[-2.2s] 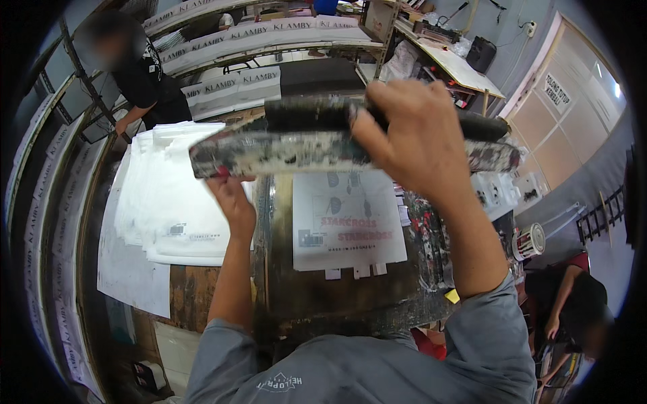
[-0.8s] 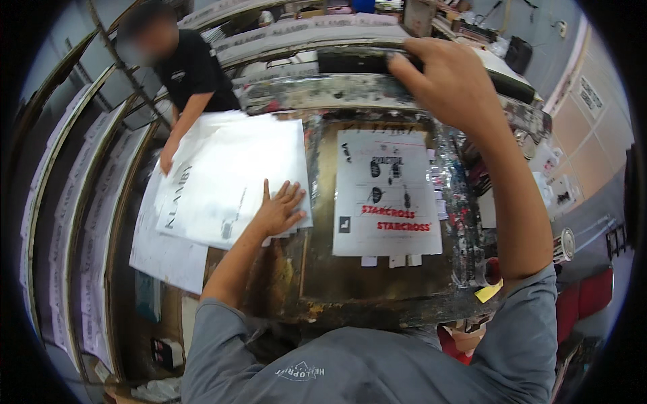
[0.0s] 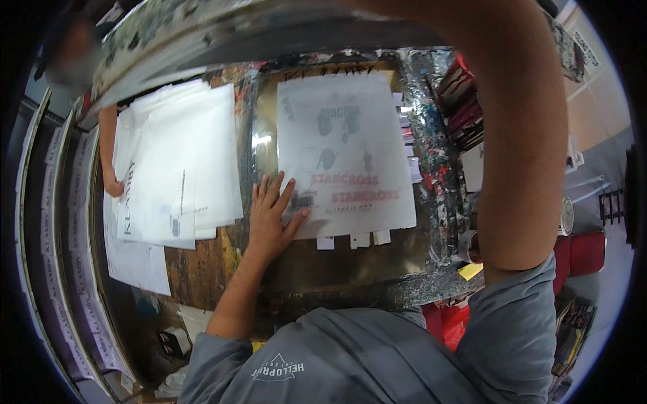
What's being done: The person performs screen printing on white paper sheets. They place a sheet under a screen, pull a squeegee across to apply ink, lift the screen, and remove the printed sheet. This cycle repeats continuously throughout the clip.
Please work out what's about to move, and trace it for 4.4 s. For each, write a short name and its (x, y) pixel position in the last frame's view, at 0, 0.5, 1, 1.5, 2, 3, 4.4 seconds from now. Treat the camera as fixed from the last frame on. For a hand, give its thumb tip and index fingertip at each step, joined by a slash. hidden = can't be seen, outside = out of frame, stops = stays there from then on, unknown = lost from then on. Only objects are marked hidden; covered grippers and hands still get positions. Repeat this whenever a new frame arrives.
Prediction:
ink-stained wooden printing screen: (323, 25) (290, 38) (329, 151) (335, 147) (331, 153) (245, 11) (314, 51)
long black squeegee: outside outside (361, 234) (341, 114) (341, 70) outside outside
translucent white sheet: (344, 157) (344, 156) hidden hidden hidden (140, 189) (140, 189)
translucent white sheet: hidden hidden (190, 165) (190, 165) (190, 165) (190, 165) (277, 158)
left hand: (311, 212)/(300, 180) (314, 221)/(293, 183) (290, 266)/(247, 224) (292, 281)/(248, 239) (295, 285)/(247, 246) (272, 94)/(266, 85) (338, 200)/(337, 166)
right hand: outside outside (345, 251)/(346, 228) (331, 125)/(334, 111) (320, 79)/(333, 71) outside outside

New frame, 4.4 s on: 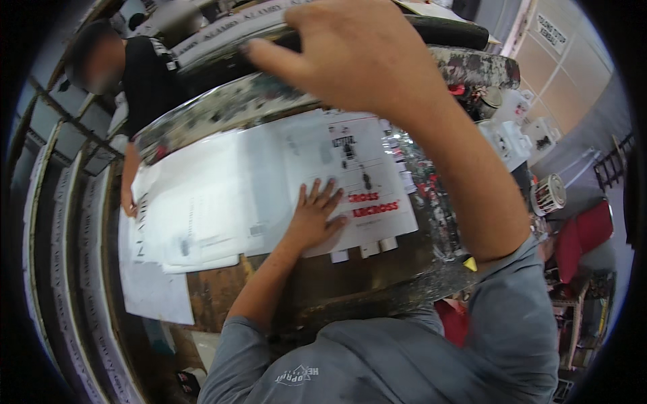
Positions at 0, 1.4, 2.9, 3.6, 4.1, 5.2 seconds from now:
ink-stained wooden printing screen: (318, 93) (338, 177) (336, 175) (275, 49) (284, 102) (330, 67)
long black squeegee: (339, 40) (371, 228) (370, 219) (283, 4) (321, 39) hidden
translucent white sheet: (288, 187) hidden hidden (339, 173) (218, 220) (248, 140)
translucent white sheet: hidden hidden (199, 201) (199, 201) hidden (349, 178)
left hand: (345, 220)/(340, 190) (292, 277)/(259, 248) (264, 264)/(233, 239) (279, 136)/(277, 135) (156, 251)/(153, 251) (372, 217)/(356, 184)
right hand: (260, 36)/(327, 48) (356, 247)/(360, 229) (355, 234)/(365, 212) (270, 16)/(323, 25) (305, 41)/(330, 28) (302, 44)/(348, 52)

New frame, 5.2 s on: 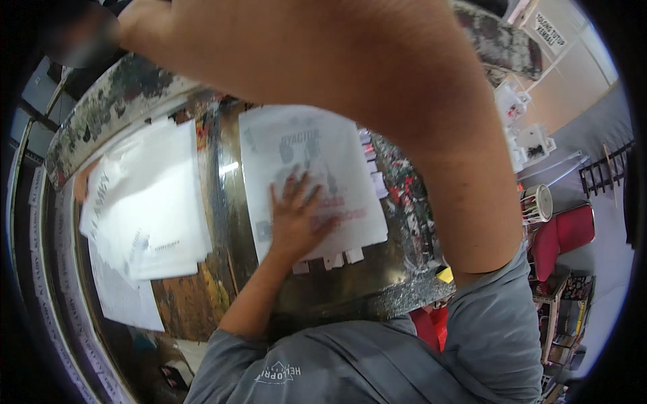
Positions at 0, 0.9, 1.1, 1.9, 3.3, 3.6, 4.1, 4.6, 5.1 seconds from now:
ink-stained wooden printing screen: (253, 71) (286, 183) (303, 181) (304, 178) (175, 67) (209, 112) (239, 119) (276, 73) (236, 123)
long black squeegee: hidden (328, 230) (333, 264) (298, 106) outside (252, 22) (279, 36) (280, 46) (281, 59)
translucent white sheet: (311, 182) hidden hidden hidden (244, 194) (158, 212) (130, 217) stops
translucent white sheet: hidden (160, 202) (160, 202) (160, 202) hidden hidden (234, 194) (311, 176) (303, 198)
left hand: (337, 223)/(320, 186) (236, 287)/(204, 244) (267, 292)/(223, 261) (269, 307)/(221, 269) (162, 203)/(164, 206) (112, 261)/(109, 263) (303, 219)/(294, 187) (322, 234)/(315, 206) (289, 245)/(272, 216)
right hand: (199, 41)/(289, 41) (316, 250)/(316, 219) (318, 282)/(316, 258) (273, 119)/(287, 108) outside (192, 33)/(243, 5) (190, 55)/(262, 28) (214, 1)/(294, 22) (166, 49)/(269, 43)

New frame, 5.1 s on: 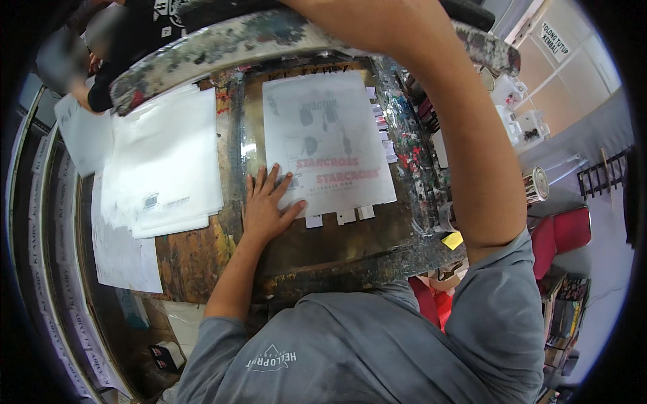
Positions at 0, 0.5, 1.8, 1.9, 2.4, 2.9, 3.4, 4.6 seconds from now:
ink-stained wooden printing screen: (308, 40) (312, 100) (321, 141) (321, 140) (305, 106) outside (270, 28) (332, 24)
long black squeegee: (349, 5) (346, 53) (324, 109) (330, 132) (356, 108) outside outside hidden
translucent white sheet: (326, 146) (315, 203) (315, 203) (315, 203) (315, 203) (325, 143) (211, 177) (199, 74)
translucent white sheet: (174, 157) (174, 157) (174, 157) (174, 157) (174, 157) (174, 157) hidden (329, 141)
left hand: (302, 204)/(288, 175) (242, 184)/(200, 149) (277, 262)/(233, 226) (277, 261)/(233, 225) (190, 202)/(160, 160) (266, 87)/(263, 79) (140, 204)/(144, 206) (340, 174)/(331, 147)
right hand: outside (295, 54)/(322, 19) (304, 124)/(315, 114) (306, 137)/(317, 126) (319, 122)/(336, 98) outside outside outside/(355, 2)

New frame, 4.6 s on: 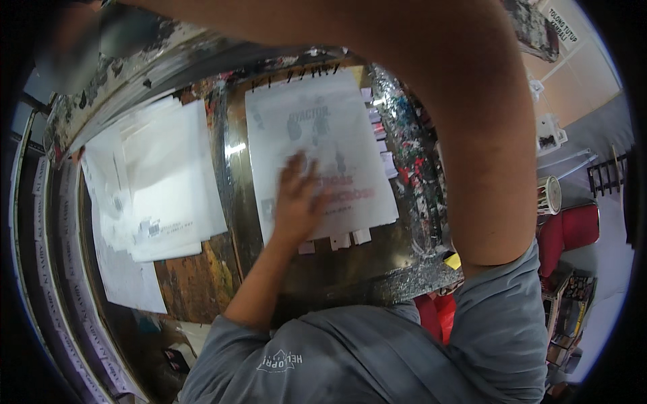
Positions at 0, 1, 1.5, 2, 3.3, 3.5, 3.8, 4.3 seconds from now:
ink-stained wooden printing screen: (278, 45) (311, 160) (318, 159) (315, 153) (199, 21) (186, 78) (220, 100) (264, 55)
long black squeegee: hidden (340, 243) (305, 94) (312, 101) outside outside (270, 10) outside
translucent white sheet: (318, 160) hidden hidden hidden (261, 161) (213, 197) (140, 225) (109, 226)
translucent white sheet: hidden (157, 182) (157, 182) (157, 182) (157, 182) (178, 178) (216, 171) (294, 160)
left hand: (333, 194)/(321, 164) (273, 273)/(229, 244) (279, 289)/(237, 262) (275, 284)/(225, 253) (189, 145)/(190, 149) (144, 229)/(148, 232) (139, 224)/(120, 216) (360, 197)/(358, 167)
right hand: outside/(315, 1) (325, 260)/(330, 242) (283, 107)/(295, 95) (287, 113)/(300, 102) outside outside (227, 22)/outside (195, 5)/outside

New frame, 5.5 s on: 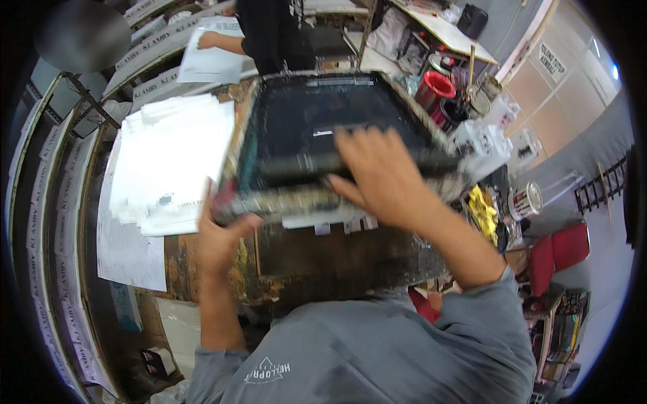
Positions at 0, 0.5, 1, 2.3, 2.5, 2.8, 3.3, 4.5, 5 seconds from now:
ink-stained wooden printing screen: (332, 139) (336, 162) (333, 158) (311, 37) (299, 35) (296, 60) (317, 63) (335, 69) (343, 152)
long black squeegee: (359, 164) (344, 176) (324, 87) outside outside (332, 17) (354, 25) (358, 36) (349, 223)
translucent white sheet: (318, 219) hidden hidden (330, 144) (316, 135) (220, 175) (138, 164) hidden hidden
translucent white sheet: (180, 167) (180, 167) (180, 167) (180, 167) (180, 167) (195, 162) (222, 154) (341, 157) hidden
left hand: (253, 221)/(218, 185) (284, 270)/(250, 244) (284, 274)/(244, 234) (280, 105)/(275, 99) (244, 122)/(246, 125) (149, 210)/(151, 212) (262, 192)/(259, 168) (302, 205)/(281, 174) (276, 255)/(249, 215)
right hand: (334, 179)/(341, 137) (329, 191)/(331, 173) (303, 92)/(312, 88) outside/(349, 1) outside/(351, 5) (321, 13)/(345, 13) (313, 22)/(338, 16) (301, 13)/(344, 21) (325, 234)/(335, 220)

